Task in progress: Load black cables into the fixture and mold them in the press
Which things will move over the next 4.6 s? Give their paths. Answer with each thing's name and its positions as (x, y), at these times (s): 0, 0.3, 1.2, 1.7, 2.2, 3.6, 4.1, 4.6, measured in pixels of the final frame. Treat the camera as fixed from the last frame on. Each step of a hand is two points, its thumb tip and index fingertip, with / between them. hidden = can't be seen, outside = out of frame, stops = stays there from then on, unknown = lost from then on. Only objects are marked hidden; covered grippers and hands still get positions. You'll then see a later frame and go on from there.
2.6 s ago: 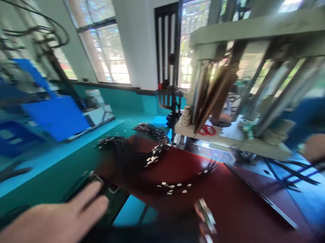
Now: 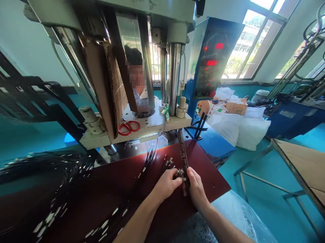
black cable bundle with metal connectors: (176, 176) (176, 176) (174, 173) (175, 176) (174, 175) (172, 172) (169, 173) (170, 175)
dark metal fixture bar: (184, 162) (183, 162) (182, 162) (181, 163) stops
left hand: (181, 178)/(182, 182) (180, 179)/(181, 181) (181, 174)/(180, 177) (178, 177)/(177, 179) (179, 176)/(179, 179) (179, 173)/(178, 175) (174, 164)/(174, 164) (176, 168)/(171, 169)
right hand: (188, 168)/(184, 178) (186, 170)/(184, 178) (186, 170)/(183, 179) (185, 170)/(182, 178) (183, 171)/(180, 176) (184, 172)/(179, 165) stops

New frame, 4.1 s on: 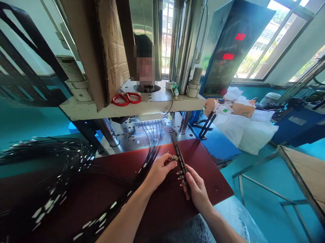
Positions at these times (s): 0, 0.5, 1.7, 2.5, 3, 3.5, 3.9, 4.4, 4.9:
black cable bundle with metal connectors: (172, 173) (172, 174) (169, 176) (165, 175) (163, 176) (161, 177) (158, 177) stops
dark metal fixture bar: (181, 165) (181, 163) (179, 166) (173, 166) (171, 167) (168, 169) (164, 170) (166, 171) (161, 173)
left hand: (178, 163)/(177, 164) (179, 169)/(174, 168) (174, 160)/(173, 162) (170, 158)/(168, 160) (169, 156)/(166, 163) (170, 162)/(166, 165) (169, 161)/(165, 163) (163, 154)/(161, 159) (162, 159)/(160, 163)
right hand: (187, 172)/(183, 165) (188, 172)/(184, 165) (186, 174)/(182, 166) (185, 174)/(181, 163) (185, 175)/(180, 165) (184, 176)/(180, 165) (182, 176)/(178, 165) (184, 175)/(180, 165) (180, 176)/(175, 167)

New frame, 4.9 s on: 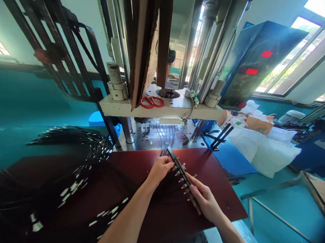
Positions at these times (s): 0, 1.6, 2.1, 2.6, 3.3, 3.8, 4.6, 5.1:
dark metal fixture bar: (183, 177) (187, 183) stops
black cable bundle with molded ends: (165, 147) (163, 145) (167, 147) (182, 160) (200, 186) (219, 206) (112, 137) outside
dark metal fixture bar: hidden hidden hidden (185, 135) (205, 166) stops
left hand: (174, 163)/(172, 167) (169, 140)/(167, 139) (169, 138)/(171, 136) (193, 154)/(190, 161) (215, 198)/(208, 206) (222, 212)/(213, 220) (121, 132)/(126, 143) outside

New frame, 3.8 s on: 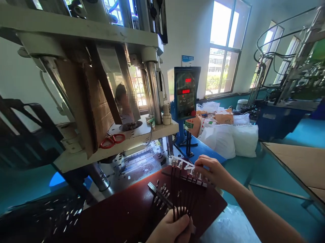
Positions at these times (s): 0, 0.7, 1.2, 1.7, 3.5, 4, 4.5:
black cable bundle with metal connectors: (157, 206) (157, 206) (157, 206) (157, 206) (123, 168) (134, 171) (132, 175)
black cable bundle with molded ends: (183, 206) (65, 191) outside (33, 205) hidden hidden hidden
left hand: (190, 210)/(189, 223) (73, 184)/(80, 192) outside (22, 213)/(20, 210) (124, 172)/(123, 176) (130, 176)/(129, 180) (134, 163)/(139, 160)
right hand: (194, 167)/(196, 172) (183, 221)/(172, 201) (146, 237)/(138, 241) (184, 224)/(178, 205) unknown

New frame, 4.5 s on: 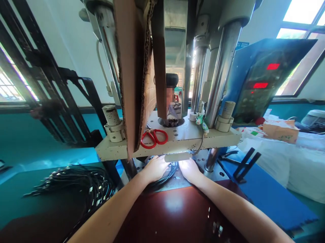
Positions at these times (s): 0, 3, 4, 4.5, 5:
black cable bundle with metal connectors: (162, 180) (166, 182) (166, 181) (167, 181) (169, 178)
left hand: (167, 167)/(172, 164) (180, 164)/(181, 164) (179, 159)/(181, 154) stops
right hand: (180, 162)/(177, 156) (186, 157)/(181, 154) unknown

